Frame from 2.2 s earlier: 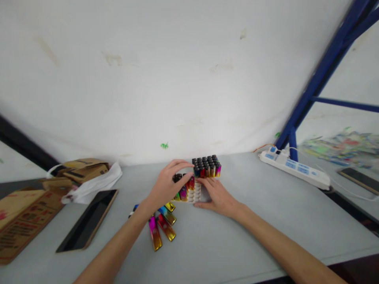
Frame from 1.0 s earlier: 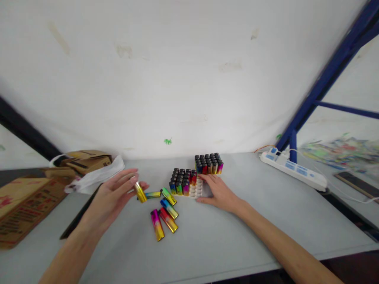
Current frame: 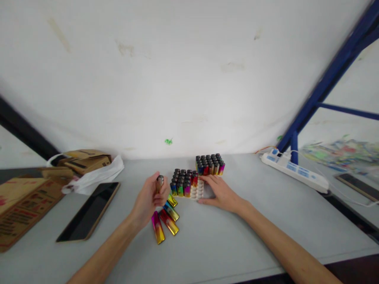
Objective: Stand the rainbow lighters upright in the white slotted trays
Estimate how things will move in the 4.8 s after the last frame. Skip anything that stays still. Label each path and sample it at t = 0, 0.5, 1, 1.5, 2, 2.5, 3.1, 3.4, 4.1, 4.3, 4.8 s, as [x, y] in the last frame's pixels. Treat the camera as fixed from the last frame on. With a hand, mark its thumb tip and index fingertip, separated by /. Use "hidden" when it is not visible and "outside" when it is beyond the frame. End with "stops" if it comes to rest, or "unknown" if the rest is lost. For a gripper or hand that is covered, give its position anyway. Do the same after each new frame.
gold and silver lighter: [160, 183] [166, 180] [196, 180] stops
blue and gold lighter: [149, 199] [149, 199] [149, 199] [149, 199] [149, 199] [147, 191] [169, 172] [160, 183] [166, 190] [167, 190] [189, 182]
left hand: [162, 173]/[160, 193] [166, 170]/[171, 180] [198, 179]/[198, 177] [196, 184]/[196, 184] [170, 182]/[172, 173] [148, 197]/[145, 189] [170, 168]/[171, 173] [162, 172]/[160, 190] [170, 180]/[167, 195] [171, 182]/[168, 196] [190, 179]/[189, 177]

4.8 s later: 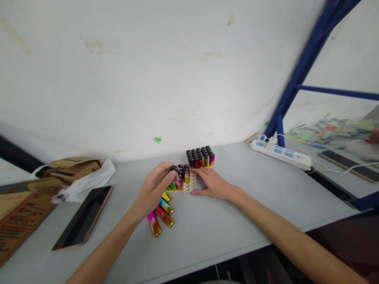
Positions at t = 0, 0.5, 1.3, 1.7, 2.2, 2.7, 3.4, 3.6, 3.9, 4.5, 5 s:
blue and gold lighter: [175, 176] [185, 178] [186, 181] [186, 181] [186, 181] [186, 181] [186, 181] [186, 181] [186, 181] hidden hidden
red and gold lighter: [165, 216] [165, 216] [165, 216] [160, 214] [137, 187] [151, 176] [152, 185] [153, 187] [155, 184] [184, 180] [186, 181]
left hand: [177, 173]/[178, 172] [187, 179]/[188, 176] [159, 194]/[154, 187] [169, 216]/[161, 201] [144, 186]/[141, 179] [158, 169]/[158, 166] [157, 176]/[154, 192] [158, 177]/[157, 192] [160, 172]/[162, 178] [187, 180]/[186, 176] [189, 184]/[189, 181]

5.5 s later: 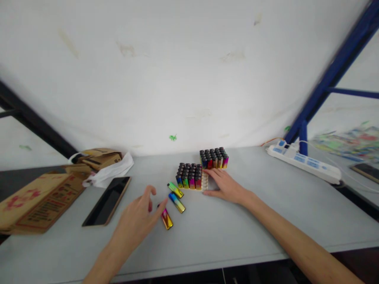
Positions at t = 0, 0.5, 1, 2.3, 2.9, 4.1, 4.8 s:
magenta and gold lighter: [165, 217] [155, 183] [164, 177] [207, 169] stops
green and gold lighter: [175, 190] [175, 190] [175, 190] [175, 190] [175, 190] [175, 189] [170, 174]
left hand: [165, 199]/[157, 196] [163, 182]/[164, 178] [167, 168]/[164, 182] [207, 167]/[209, 167] [207, 170]/[209, 170] [168, 190]/[169, 185] [170, 162]/[174, 174]

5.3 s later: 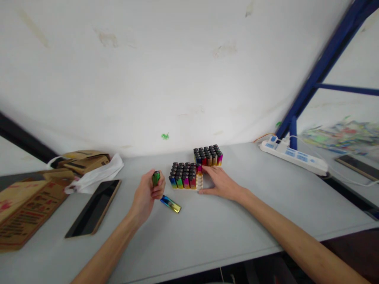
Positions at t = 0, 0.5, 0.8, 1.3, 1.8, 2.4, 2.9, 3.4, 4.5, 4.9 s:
green and gold lighter: [156, 180] [156, 178] [172, 169] [198, 173] stops
blue and gold lighter: [171, 204] [171, 204] [171, 204] [171, 204] [171, 204] [171, 204] [171, 204] [169, 197] [181, 183] [182, 179]
left hand: [159, 170]/[158, 186] [157, 168]/[162, 177] [175, 164]/[176, 165] [201, 170]/[203, 168] [201, 169]/[202, 170] [205, 173]/[205, 173] [193, 173]/[194, 169] [165, 199]/[167, 197] [185, 172]/[183, 189] [184, 167]/[189, 180]

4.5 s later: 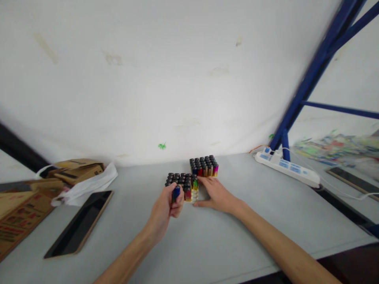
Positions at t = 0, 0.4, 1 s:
blue and gold lighter: [176, 194] [177, 190] [196, 185]
left hand: [180, 183]/[177, 201] [179, 177]/[184, 191] [198, 183]/[199, 180]

